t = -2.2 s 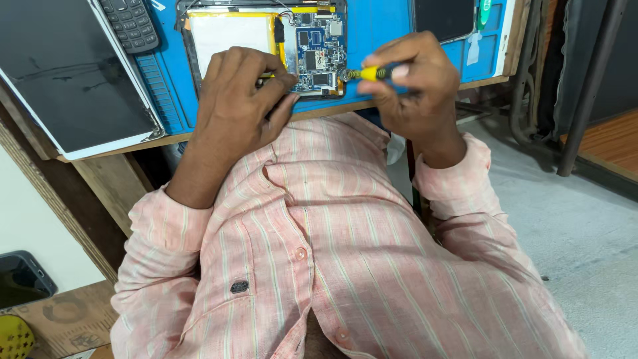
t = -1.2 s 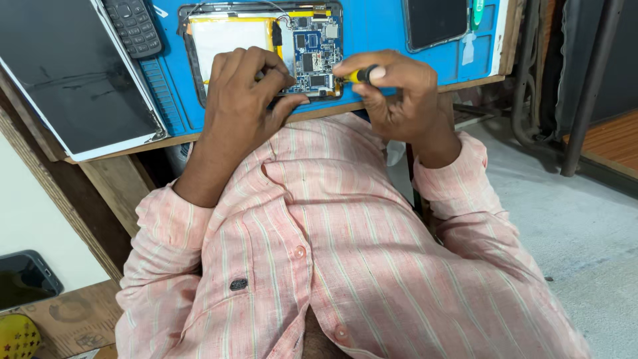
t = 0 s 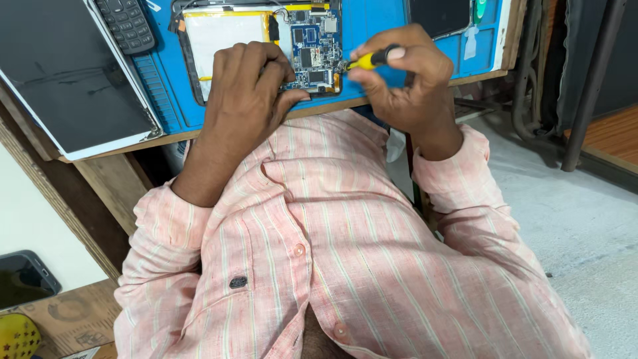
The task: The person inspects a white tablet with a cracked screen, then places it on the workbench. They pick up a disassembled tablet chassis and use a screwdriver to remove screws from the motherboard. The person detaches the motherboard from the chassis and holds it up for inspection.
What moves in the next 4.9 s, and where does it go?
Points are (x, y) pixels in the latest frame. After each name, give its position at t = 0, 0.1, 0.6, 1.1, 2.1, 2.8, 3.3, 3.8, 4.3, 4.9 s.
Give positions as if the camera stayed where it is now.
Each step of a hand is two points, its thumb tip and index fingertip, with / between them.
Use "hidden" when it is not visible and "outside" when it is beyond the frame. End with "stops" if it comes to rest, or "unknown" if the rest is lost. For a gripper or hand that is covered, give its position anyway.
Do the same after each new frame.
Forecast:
yellow and black screwdriver: (371, 61) (368, 61) (380, 62) (368, 54) (400, 20) (357, 20) (334, 18) stops
blue motherboard: (315, 50) (315, 49) (317, 48) (320, 49) (205, 3) outside (313, 45) (317, 45) (323, 46) (318, 55)
silver battery with yellow edges: (229, 40) (229, 40) (229, 40) (229, 40) (221, 69) (232, 45) (217, 47) (254, 82) stops
black-rimmed open tablet chassis: (261, 49) (261, 48) (263, 46) (265, 48) (270, 53) (270, 53) (269, 57) (265, 53) (262, 63) (262, 63)
left hand: (307, 99)/(286, 78) (307, 98)/(287, 78) (304, 94)/(286, 78) (308, 96)/(287, 77) (133, 11)/(152, 14) outside (292, 97)/(290, 85) (296, 108)/(293, 94) (289, 88)/(279, 68) (274, 45)/(279, 30)
right hand: (351, 79)/(389, 52) (352, 79)/(392, 52) (359, 79)/(399, 55) (353, 81)/(393, 47) (383, 32)/(432, 9) (353, 36)/outside (353, 41)/outside (337, 60)/(358, 4) (338, 58)/outside (336, 65)/(346, 5)

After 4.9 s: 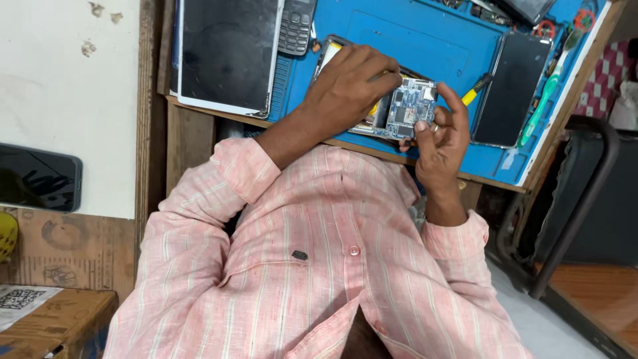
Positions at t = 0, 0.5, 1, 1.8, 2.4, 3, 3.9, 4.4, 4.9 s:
blue motherboard: (411, 108) (408, 107) (408, 106) (411, 110) (416, 111) (413, 113) (414, 100) (410, 95) (408, 92)
left hand: (384, 88)/(394, 80) (383, 84)/(386, 79) (388, 85)/(385, 77) (386, 88)/(385, 80) (391, 97)/(393, 85) (388, 97)/(388, 89) (391, 85)/(389, 77) (384, 76)/(387, 70) (384, 71)/(382, 68)
right hand: (418, 120)/(441, 84) (416, 121)/(437, 87) (419, 119)/(436, 87) (420, 120)/(431, 90) (426, 123)/(437, 97) (425, 124)/(438, 97) (427, 122)/(473, 83) (421, 122)/(449, 85) (422, 126)/(450, 87)

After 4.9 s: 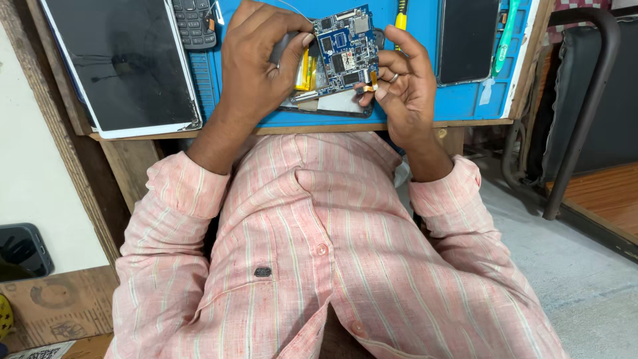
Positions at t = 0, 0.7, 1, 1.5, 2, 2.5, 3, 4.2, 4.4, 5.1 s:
blue motherboard: (346, 50) (347, 49) (347, 49) (356, 50) (359, 52) (344, 52) (345, 46) (348, 43) (347, 45) (350, 58)
silver battery with yellow edges: (303, 71) (303, 71) (303, 71) (303, 71) (281, 74) (267, 59) (278, 59) (268, 54) stops
left hand: (308, 34)/(304, 30) (310, 34)/(306, 27) (310, 36)/(306, 28) (311, 46)/(311, 31) (300, 62)/(294, 34) (265, 36)/(278, 32) (274, 46)/(278, 29) (263, 68)/outside (267, 82)/(263, 13) (319, 101)/(318, 88)
right hand: (375, 83)/(395, 29) (372, 78)/(389, 30) (371, 77)/(388, 32) (379, 76)/(387, 45) (390, 74)/(389, 50) (372, 84)/(373, 55) (374, 75)/(374, 45) (378, 75)/(377, 44) (381, 75)/(376, 45) (374, 78)/(381, 56)

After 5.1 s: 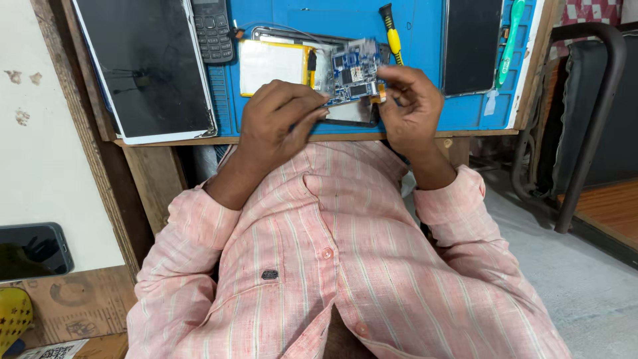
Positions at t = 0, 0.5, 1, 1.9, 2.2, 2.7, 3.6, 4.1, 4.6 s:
blue motherboard: (355, 72) (353, 73) (371, 58) (373, 56) (375, 59) (385, 60) (371, 64) (366, 65) (366, 66)
silver battery with yellow edges: (276, 68) (281, 80) (283, 73) (285, 79) (293, 77) (307, 88) (299, 76) stops
left hand: (325, 111)/(324, 99) (279, 112)/(279, 62) (277, 102)/(267, 56) (259, 57)/(264, 51) (264, 63)/(259, 39) (300, 91)/(288, 47) (290, 77)/(283, 50) (292, 77)/(286, 51) (294, 77)/(288, 52)
right hand: (379, 89)/(384, 70) (373, 68)/(380, 61) (382, 64)/(390, 55) (395, 60)/(398, 18) (398, 62)/(401, 18) (408, 56)/(407, 14) (393, 63)/(401, 23) (386, 63)/(396, 24) (383, 62)/(394, 26)

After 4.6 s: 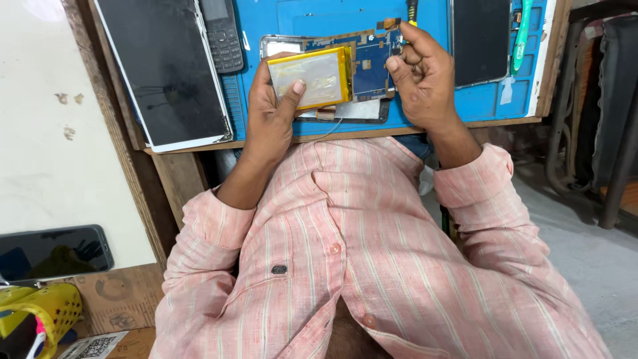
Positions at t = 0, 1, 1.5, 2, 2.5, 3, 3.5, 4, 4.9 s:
blue motherboard: (373, 65) (371, 67) (370, 69) (371, 69) (370, 68) (372, 63) (373, 66) (371, 72) (361, 79)
left hand: (302, 81)/(296, 58) (303, 83)/(297, 59) (302, 83)/(295, 59) (303, 83)/(297, 58) (301, 82)/(293, 56) (301, 82)/(295, 57) (302, 89)/(289, 54) (304, 88)/(274, 35) (300, 74)/(294, 51)
right hand: (389, 60)/(398, 24) (387, 62)/(395, 24) (384, 66)/(389, 26) (386, 65)/(389, 25) (402, 57)/(392, 26) (380, 74)/(393, 18) (386, 62)/(392, 21) (380, 74)/(387, 28) (379, 85)/(376, 39)

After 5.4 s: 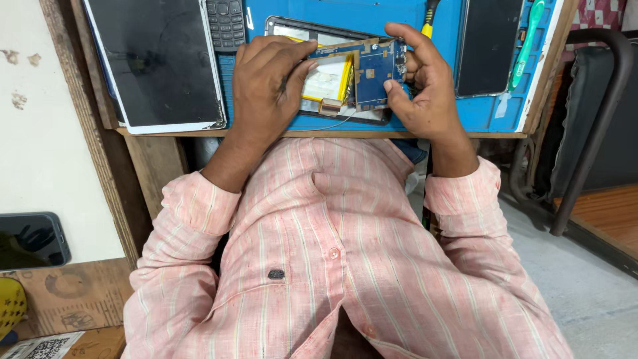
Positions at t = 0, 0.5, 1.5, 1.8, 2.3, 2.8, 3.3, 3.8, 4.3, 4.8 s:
blue motherboard: (376, 73) (378, 75) (375, 81) (374, 81) (361, 75) (364, 73) (350, 67) stops
left hand: (314, 63)/(313, 46) (316, 61)/(314, 47) (308, 64)/(309, 53) (306, 64)/(309, 53) (324, 75)/(307, 62) (353, 96)/(337, 12) (339, 77)/(333, 37) (337, 78)/(329, 40) (339, 79)/(329, 41) (342, 81)/(331, 39)
right hand: (387, 83)/(392, 34) (373, 92)/(391, 29) (407, 71)/(390, 36) (406, 89)/(391, 30) (393, 90)/(398, 34) (394, 76)/(396, 55) (365, 74)/(376, 62) (364, 65)/(370, 58) (367, 61)/(375, 56) (367, 61)/(376, 56)

